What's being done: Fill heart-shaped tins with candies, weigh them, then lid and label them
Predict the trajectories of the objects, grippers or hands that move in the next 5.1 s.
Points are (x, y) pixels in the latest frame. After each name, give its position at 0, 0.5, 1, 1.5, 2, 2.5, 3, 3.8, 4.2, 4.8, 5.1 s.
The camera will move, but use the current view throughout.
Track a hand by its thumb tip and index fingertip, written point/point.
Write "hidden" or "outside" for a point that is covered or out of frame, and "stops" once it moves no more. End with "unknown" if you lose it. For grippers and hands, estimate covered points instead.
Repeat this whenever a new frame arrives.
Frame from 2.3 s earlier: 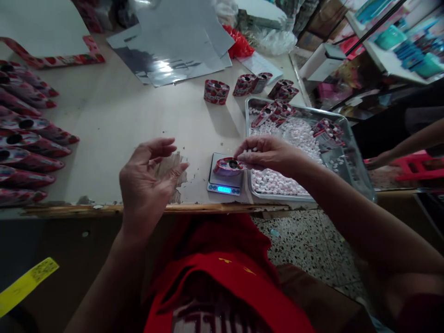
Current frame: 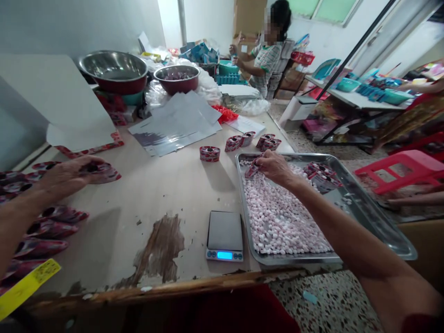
red patterned candy pack: (101, 172) (45, 207) hidden hidden hidden hidden hidden hidden hidden hidden hidden
red patterned candy pack: (254, 168) (218, 215) (225, 225) (225, 225) (264, 211) (276, 198) (225, 219) (223, 226) stops
left hand: (114, 171)/(106, 165) (78, 200)/(79, 197) (116, 219)/(115, 199) (200, 232)/(202, 210) (262, 217)/(266, 216) (276, 201)/(281, 199) (230, 227)/(219, 211) (179, 222)/(166, 209) (208, 236)/(190, 204) (218, 238)/(208, 214) (214, 235)/(204, 214)
right hand: (258, 166)/(255, 165) (221, 217)/(231, 222) (271, 231)/(267, 206) (273, 220)/(271, 218) (277, 198)/(268, 204) (275, 199)/(275, 191) (282, 200)/(284, 193) (274, 206)/(271, 199) (279, 205)/(277, 197) (263, 223)/(258, 222) (266, 224)/(263, 222)

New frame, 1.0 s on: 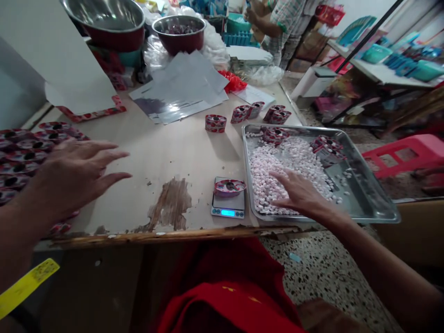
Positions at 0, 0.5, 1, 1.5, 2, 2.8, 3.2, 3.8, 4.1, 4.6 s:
red patterned candy pack: (230, 187) (230, 187) (268, 174) (281, 164) (230, 182) (228, 187) stops
left hand: (131, 172)/(128, 156) (207, 190)/(209, 171) (266, 178)/(269, 179) (281, 166)/(286, 165) (234, 188)/(225, 175) (188, 179)/(177, 166) (214, 196)/(198, 167) (223, 197)/(215, 177) (219, 194)/(211, 176) (207, 193)/(203, 180)
right hand: (272, 197)/(269, 175) (274, 187)/(272, 185) (282, 164)/(272, 170) (278, 168)/(279, 161) (286, 168)/(289, 162) (278, 170)/(276, 165) (283, 170)/(281, 163) (264, 190)/(260, 189) (267, 190)/(264, 189) (268, 197)/(265, 194)

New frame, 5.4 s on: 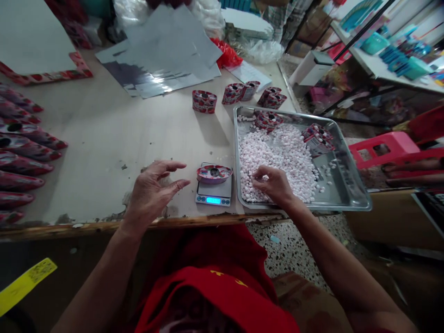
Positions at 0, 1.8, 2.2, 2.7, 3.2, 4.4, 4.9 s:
red patterned candy pack: (214, 174) (214, 174) (216, 170) (123, 140) (34, 121) hidden hidden
red patterned candy pack: (267, 120) (273, 129) (256, 149) (216, 176) (216, 176) (269, 148) (239, 148)
left hand: (190, 179)/(185, 166) (194, 173)/(186, 160) (219, 172)/(218, 159) (124, 140)/(124, 125) (75, 122)/(76, 112) (267, 156)/(274, 159) (238, 156)/(233, 143)
right hand: (254, 181)/(254, 181) (276, 135)/(275, 125) (256, 157)/(257, 141) (233, 181)/(237, 150) (266, 177)/(268, 164) unknown

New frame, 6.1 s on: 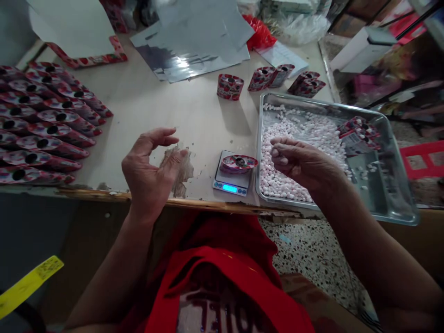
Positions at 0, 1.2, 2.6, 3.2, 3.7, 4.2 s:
red patterned candy pack: (239, 164) (239, 164) (233, 162) (241, 163) (218, 150) (239, 163)
left hand: (184, 147)/(175, 130) (218, 168)/(215, 149) (225, 170)/(227, 145) (239, 162)/(241, 139) (230, 157)/(221, 143) (234, 171)/(233, 147)
right hand: (273, 148)/(274, 143) (317, 132)/(318, 130) (240, 165)/(233, 147) (275, 133)/(274, 142) (271, 128)/(267, 133) (252, 147)/(255, 149)

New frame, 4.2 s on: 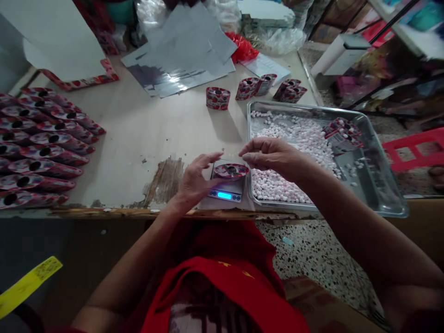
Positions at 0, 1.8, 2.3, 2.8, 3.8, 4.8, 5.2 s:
red patterned candy pack: (231, 171) (125, 175) (100, 184) (89, 183) stops
red patterned candy pack: (218, 98) (227, 171) (229, 172) (229, 172) (284, 153) (230, 169) (230, 169)
left hand: (226, 178)/(224, 156) (137, 181)/(127, 169) (124, 189)/(118, 168) (220, 182)/(217, 157) (280, 147)/(287, 145) (175, 160)/(166, 145) (177, 160)/(165, 141)
right hand: (239, 156)/(243, 157) (234, 176)/(234, 174) (295, 165)/(295, 154) (279, 158)/(278, 155) (280, 149)/(285, 145) (272, 159)/(279, 152) (266, 152)/(270, 145)

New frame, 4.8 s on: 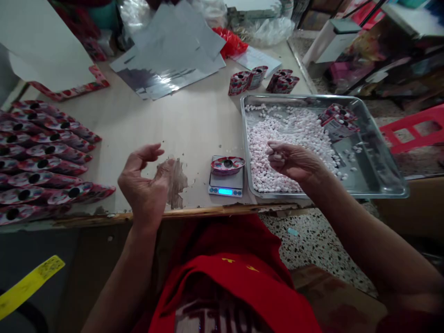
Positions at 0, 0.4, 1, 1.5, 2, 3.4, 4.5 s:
red patterned candy pack: (228, 165) (228, 165) (227, 165) (259, 150) (238, 150) (95, 174) hidden
red patterned candy pack: (240, 83) (240, 83) (240, 83) (240, 83) (240, 83) (240, 83) (227, 155)
left hand: (172, 160)/(161, 146) (173, 160)/(159, 142) (225, 176)/(219, 157) (249, 149)/(256, 143) (238, 156)/(229, 144) (104, 170)/(101, 163) (119, 173)/(108, 153)
right hand: (269, 151)/(275, 143) (262, 144)/(265, 136) (261, 145)/(261, 142) (268, 146)/(264, 144) (269, 133)/(264, 132) (269, 125)/(267, 125) (236, 154)/(238, 160)

